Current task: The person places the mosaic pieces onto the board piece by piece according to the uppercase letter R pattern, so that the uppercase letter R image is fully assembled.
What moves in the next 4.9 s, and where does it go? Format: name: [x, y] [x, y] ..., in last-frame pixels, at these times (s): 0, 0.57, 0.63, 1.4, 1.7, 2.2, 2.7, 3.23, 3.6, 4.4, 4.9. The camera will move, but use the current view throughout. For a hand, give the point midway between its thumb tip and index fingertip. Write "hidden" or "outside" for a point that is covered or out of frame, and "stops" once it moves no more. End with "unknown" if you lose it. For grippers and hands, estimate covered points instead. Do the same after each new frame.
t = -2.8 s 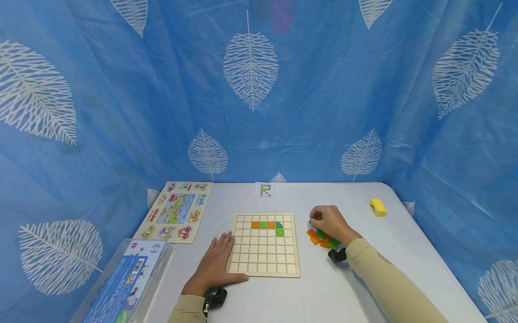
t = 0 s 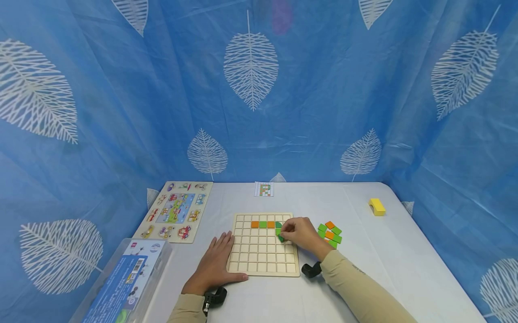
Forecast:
right hand: [283, 235] [283, 237] [283, 237] [283, 239] [283, 238] [284, 238] [286, 236] [291, 232] [298, 226] [311, 216] [310, 218]

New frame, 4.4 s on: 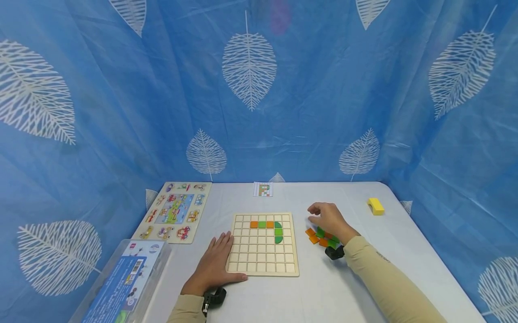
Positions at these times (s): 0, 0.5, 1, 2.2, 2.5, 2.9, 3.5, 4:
right hand: [310, 216] [309, 218] [308, 222] [306, 233] [307, 233] [308, 233] [307, 233] [301, 230]

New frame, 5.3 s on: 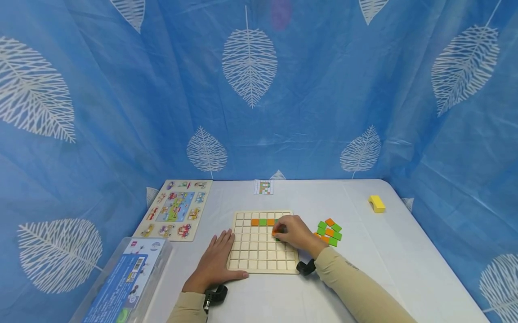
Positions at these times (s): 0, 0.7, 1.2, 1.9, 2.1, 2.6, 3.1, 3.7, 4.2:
right hand: [275, 236] [271, 240] [270, 242] [270, 239] [272, 236] [283, 230] [294, 224] [313, 215] [321, 218]

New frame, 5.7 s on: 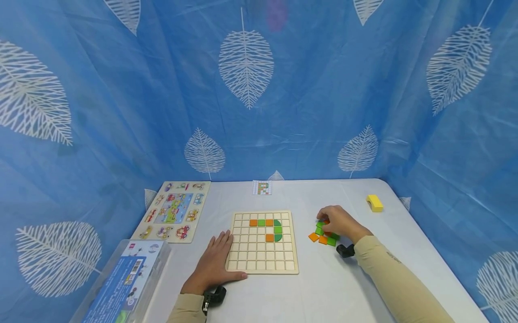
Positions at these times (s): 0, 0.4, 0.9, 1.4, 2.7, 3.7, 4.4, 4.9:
light green square tile: [321, 224] [320, 224] [319, 224] [316, 224] [298, 225] [266, 235] [261, 239] [260, 239]
right hand: [321, 226] [320, 227] [319, 226] [317, 226] [298, 226] [267, 237] [262, 240] [261, 239]

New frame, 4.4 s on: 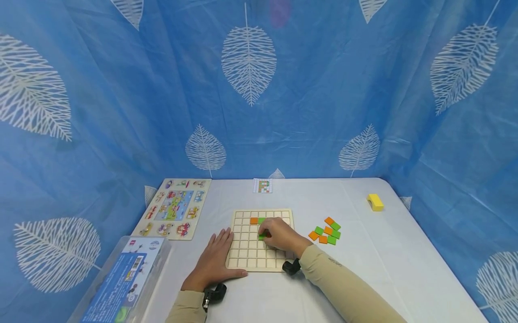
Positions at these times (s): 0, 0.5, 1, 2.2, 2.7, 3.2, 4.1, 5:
right hand: [263, 238] [262, 237] [267, 233] [309, 224] [317, 226] [319, 229] stops

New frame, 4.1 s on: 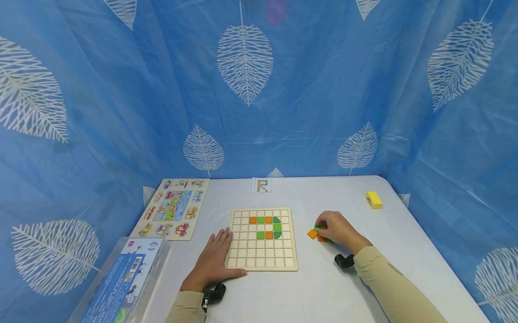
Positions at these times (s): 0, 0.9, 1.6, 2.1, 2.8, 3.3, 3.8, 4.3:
light green square tile: [318, 229] [317, 227] [304, 224] [287, 224] [272, 225] [262, 225] [254, 226] [252, 228]
right hand: [318, 231] [317, 230] [304, 226] [287, 226] [271, 228] [262, 228] [252, 229] [251, 230]

